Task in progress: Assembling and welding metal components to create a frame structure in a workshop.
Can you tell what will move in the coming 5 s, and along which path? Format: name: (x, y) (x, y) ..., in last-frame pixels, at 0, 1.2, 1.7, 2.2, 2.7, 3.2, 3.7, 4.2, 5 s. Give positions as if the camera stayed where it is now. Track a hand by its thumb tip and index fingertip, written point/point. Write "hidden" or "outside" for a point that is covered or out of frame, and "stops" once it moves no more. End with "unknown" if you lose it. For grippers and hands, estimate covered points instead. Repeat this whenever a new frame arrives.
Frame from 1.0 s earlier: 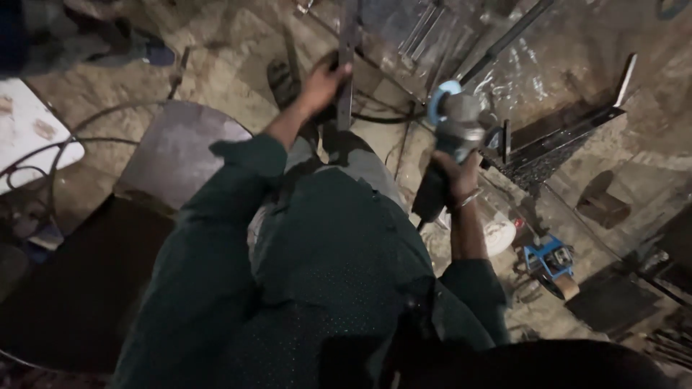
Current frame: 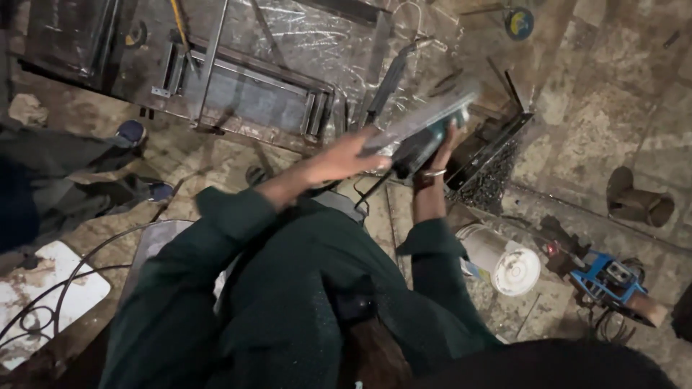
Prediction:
flat steel bar: (419, 117) (220, 83) (237, 73) (260, 90) (253, 86) (263, 92) (265, 90) (263, 81) (263, 83)
teal angle grinder: (427, 144) (465, 129) (472, 152) (450, 143) stops
left hand: (385, 165)/(377, 134) (221, 129)/(219, 115) (240, 122)/(234, 110) (252, 123)/(248, 120) (244, 127)/(242, 130) (256, 116)/(250, 110) (256, 117)/(249, 111) (251, 118)/(246, 120) (249, 119)/(242, 123)
right hand: (457, 124)/(429, 118) (436, 145)/(451, 152) (444, 168)/(461, 170) (267, 103)/(280, 97) (263, 76)/(268, 84) (288, 92)/(295, 83) (272, 86)/(281, 84) (269, 86)/(276, 86) (266, 89)/(271, 88)

